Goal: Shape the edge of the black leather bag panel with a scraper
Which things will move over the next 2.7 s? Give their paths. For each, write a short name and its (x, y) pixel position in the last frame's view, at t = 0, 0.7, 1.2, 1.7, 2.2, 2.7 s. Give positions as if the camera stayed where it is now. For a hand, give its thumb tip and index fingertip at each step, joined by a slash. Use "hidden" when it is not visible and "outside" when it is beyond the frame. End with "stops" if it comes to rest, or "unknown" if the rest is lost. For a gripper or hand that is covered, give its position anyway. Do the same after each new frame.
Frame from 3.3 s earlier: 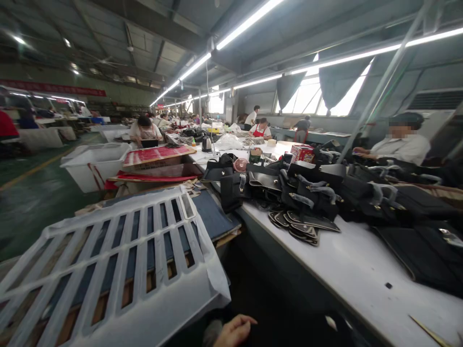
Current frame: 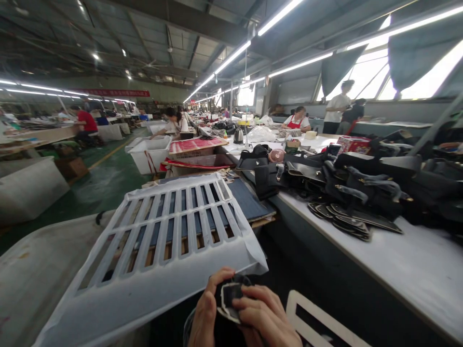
black leather bag panel: (231, 301) (240, 320) (238, 320) (238, 317) (235, 316) (232, 322)

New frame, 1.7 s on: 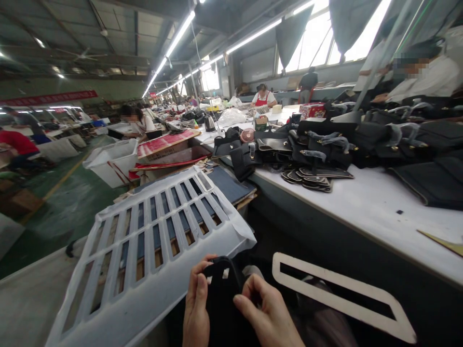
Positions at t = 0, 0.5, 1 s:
left hand: (200, 272)/(210, 268) (199, 270)/(207, 262) (188, 272)/(210, 260)
right hand: (238, 298)/(248, 306) (228, 300)/(234, 290) (232, 285)/(238, 293)

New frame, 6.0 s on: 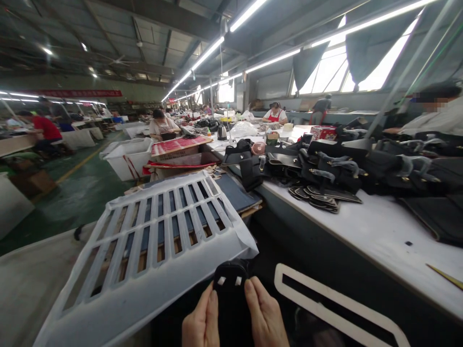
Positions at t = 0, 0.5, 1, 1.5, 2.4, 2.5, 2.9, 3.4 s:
black leather bag panel: (231, 303) (232, 297) (231, 297) (230, 295) (226, 289) (229, 294) (231, 303) (239, 297)
left hand: (214, 294)/(218, 282) (234, 320)/(213, 273) (225, 322)/(217, 280) (200, 274)/(225, 261) (195, 284)/(220, 274) (199, 283)/(221, 276) (215, 283)/(227, 277) (219, 289)/(240, 281)

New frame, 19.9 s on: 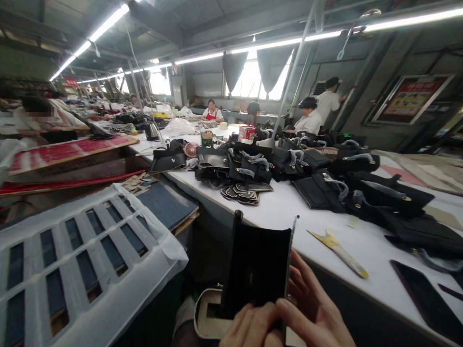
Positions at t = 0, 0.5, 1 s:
black leather bag panel: (259, 268) (257, 289) (252, 281)
right hand: (282, 292)/(284, 247) (284, 304)/(281, 242) (273, 303)/(265, 246)

